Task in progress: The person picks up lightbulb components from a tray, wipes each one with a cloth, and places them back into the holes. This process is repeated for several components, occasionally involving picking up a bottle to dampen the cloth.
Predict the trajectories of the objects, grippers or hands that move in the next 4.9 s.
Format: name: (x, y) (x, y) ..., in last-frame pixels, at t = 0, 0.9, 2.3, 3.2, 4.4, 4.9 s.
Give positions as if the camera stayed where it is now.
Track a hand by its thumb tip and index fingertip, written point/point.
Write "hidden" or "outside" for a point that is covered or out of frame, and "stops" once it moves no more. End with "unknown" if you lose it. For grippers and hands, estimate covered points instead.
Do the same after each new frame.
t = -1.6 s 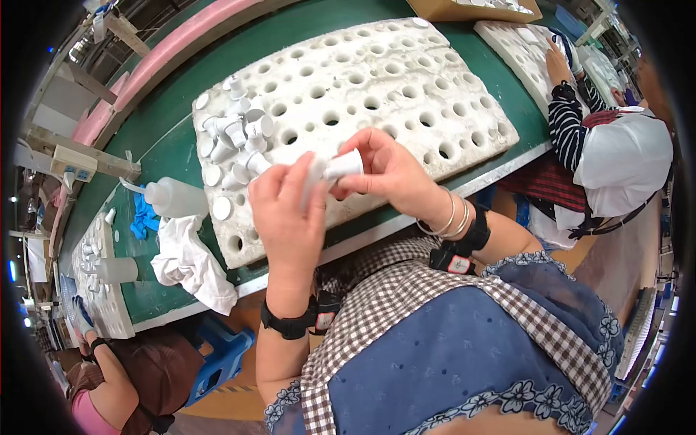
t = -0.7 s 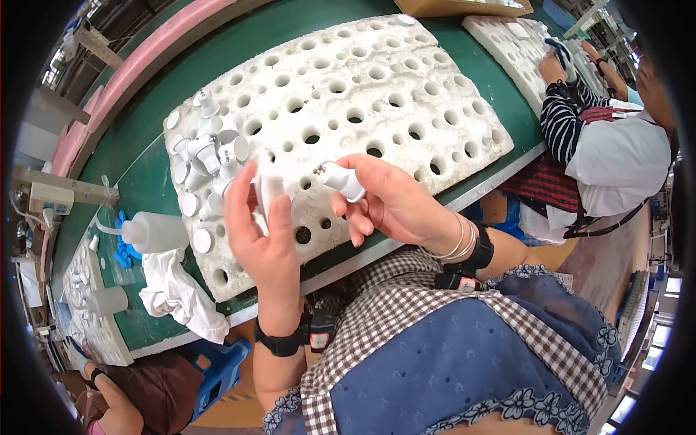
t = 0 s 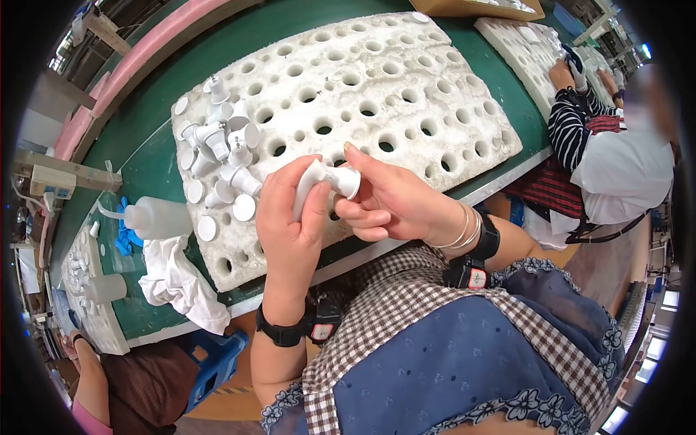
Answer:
white sponge block: (309, 185) (267, 172) (311, 175) (319, 175) (349, 162) (297, 152)
white bulb housing: (343, 181) (331, 184) (351, 166) (371, 168) hidden (357, 175)
left hand: (325, 188)/(315, 162) (274, 188)/(262, 168) (308, 197)/(290, 168) (354, 202)/(343, 171) (350, 182)/(354, 165) (267, 195)/(255, 170)
right hand: (352, 146)/(340, 190) (337, 197)/(329, 178) (344, 187)/(343, 155) (351, 186)/(334, 166) (349, 194)/(342, 184) (345, 190)/(343, 182)

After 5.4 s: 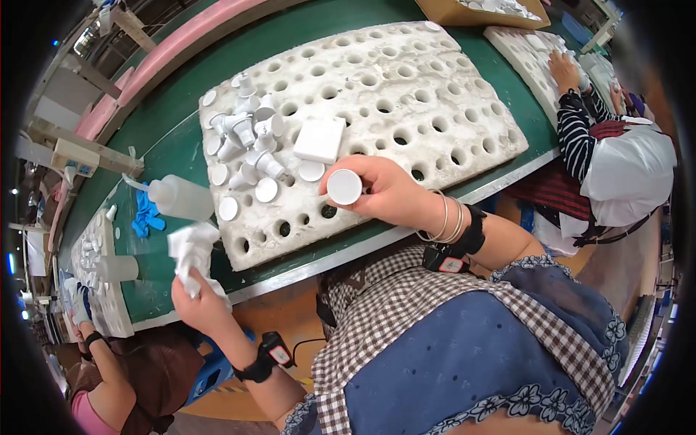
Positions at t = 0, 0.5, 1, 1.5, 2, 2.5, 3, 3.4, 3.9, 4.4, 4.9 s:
white cloth: (196, 256) (352, 160) (388, 189) (328, 187) (326, 200) (351, 180) (262, 221) (326, 177) (149, 292) (187, 249) (188, 256)
white bulb housing: (344, 187) hidden hidden hidden (343, 173) (348, 187) (353, 200) (352, 191) (351, 180) (435, 49) hidden
left hand: (197, 269)/(185, 267) (337, 177)/(333, 173) (359, 203)/(361, 176) (335, 191)/(319, 174) (306, 189)/(309, 174) (349, 192)/(329, 176) (245, 211)/(267, 193) (329, 194)/(333, 198) (167, 266)/(159, 257) (202, 267)/(199, 257) (285, 241)/(285, 228)
right hand: (337, 206)/(326, 196) (336, 226)/(327, 213) (346, 214)/(328, 206) (353, 211)/(337, 199) (346, 189)/(339, 166) (366, 223)/(352, 188) (364, 185)/(335, 185) (351, 213)/(334, 209) (360, 164)/(330, 180) (443, 31)/(429, 45) (386, 52)/(377, 53)

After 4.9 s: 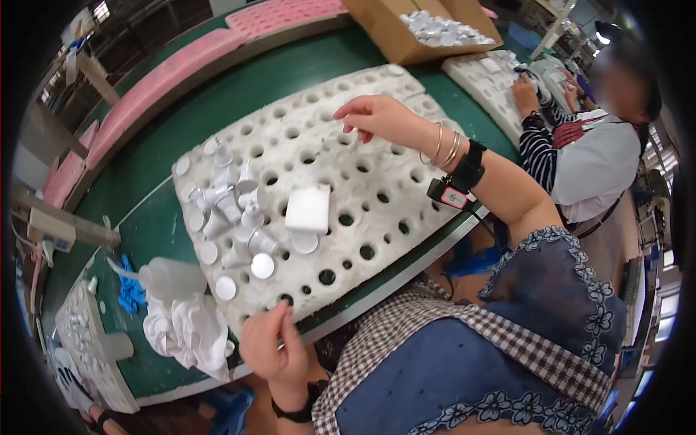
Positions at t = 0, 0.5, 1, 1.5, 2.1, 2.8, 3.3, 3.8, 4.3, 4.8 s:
white sponge block: (308, 208) (308, 208) (308, 208) (313, 208) (338, 222) (317, 238) (322, 238) (320, 241) (321, 269) (319, 306)
white bulb housing: (248, 181) (244, 188) (314, 205) (396, 224) (362, 226) (357, 233) (368, 211) (347, 225) (356, 266) (354, 344)
left hand: (292, 323)/(291, 314) (346, 284)/(345, 273) (334, 279)/(336, 267) (317, 239)/(307, 214) (347, 240)/(345, 214) (337, 251)/(335, 222) (340, 262)/(328, 231) (340, 262)/(320, 234) (340, 296)/(323, 279) (339, 328)/(312, 304)
right hand: (357, 112)/(347, 112) (263, 198)/(242, 175) (256, 183)/(249, 174) (380, 245)/(371, 226) (356, 241)/(346, 224) (360, 242)/(346, 223) (367, 215)/(353, 198) (358, 241)/(347, 225) (363, 265)/(341, 216) (356, 329)/(332, 265)

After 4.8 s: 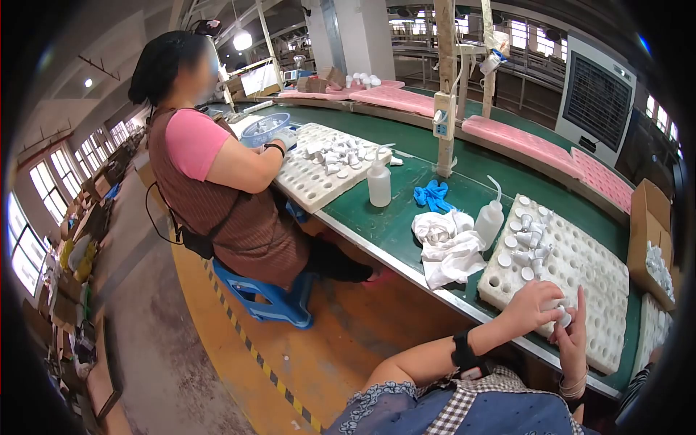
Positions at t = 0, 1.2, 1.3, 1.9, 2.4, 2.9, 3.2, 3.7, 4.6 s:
white sponge block: (552, 304) (531, 305) (533, 303) (541, 276) (543, 292) (559, 293) (548, 275) (556, 298) (556, 278)
white bulb housing: (564, 319) (549, 318) (551, 314) (556, 308) (557, 306) (563, 307) (566, 307) (568, 313) (574, 305)
left hand: (556, 315)/(559, 296) (541, 317)/(541, 299) (542, 312)/(544, 295) (542, 294)/(551, 276) (553, 298)/(551, 282) (553, 306)/(564, 283) (552, 291)/(562, 273) (565, 303)/(570, 288) (562, 288)/(571, 279)
right hand: (559, 324)/(580, 288) (544, 332)/(559, 310) (546, 327)/(558, 311) (569, 308)/(559, 311) (549, 318)/(561, 296) (562, 305)/(557, 295) (577, 306)/(564, 301) (580, 307)/(565, 299) (579, 308)/(571, 298)

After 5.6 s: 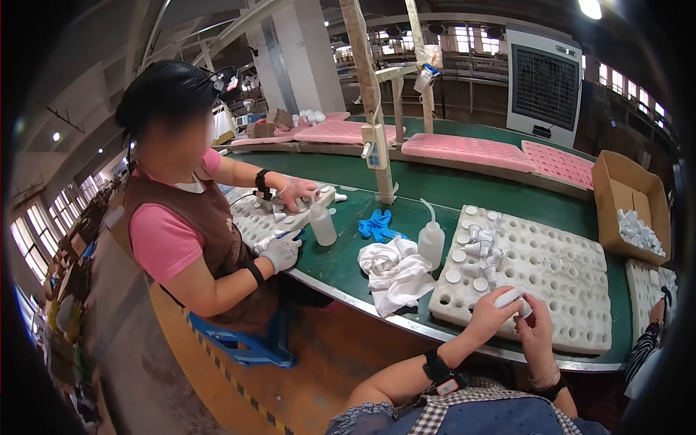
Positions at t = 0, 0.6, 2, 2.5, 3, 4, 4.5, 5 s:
white cloth: (396, 274) (396, 274) hidden hidden (371, 284) hidden hidden (369, 276)
white bulb housing: (523, 309) (529, 312) hidden hidden (558, 278) hidden hidden hidden
right hand: (519, 321)/(526, 296) (542, 308)/(525, 304) unknown

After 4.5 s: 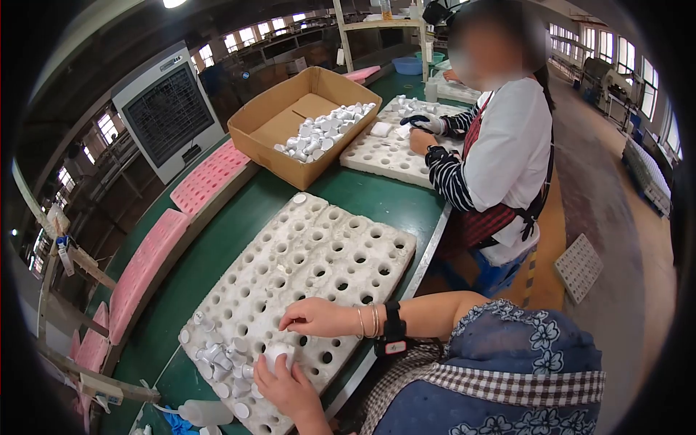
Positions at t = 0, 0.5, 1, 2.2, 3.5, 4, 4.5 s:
white sponge block: (280, 356) (279, 359) (282, 361) (263, 360) (257, 380) (256, 381) (267, 388)
white bulb housing: (207, 325) (207, 325) (195, 320) (294, 357) (294, 345) (298, 363) (289, 366)
left hand: (293, 368)/(281, 359) (293, 368)/(281, 359) (301, 370)/(282, 362) (282, 368)/(271, 355) (274, 383)/(253, 372) (276, 386)/(257, 374) (275, 385)/(259, 379)
right hand: (292, 328)/(285, 327) (228, 299)/(215, 292) (210, 319)/(197, 322) (300, 363)/(287, 355) (292, 348)/(282, 347) (301, 376)/(269, 347) (297, 377)/(271, 357)

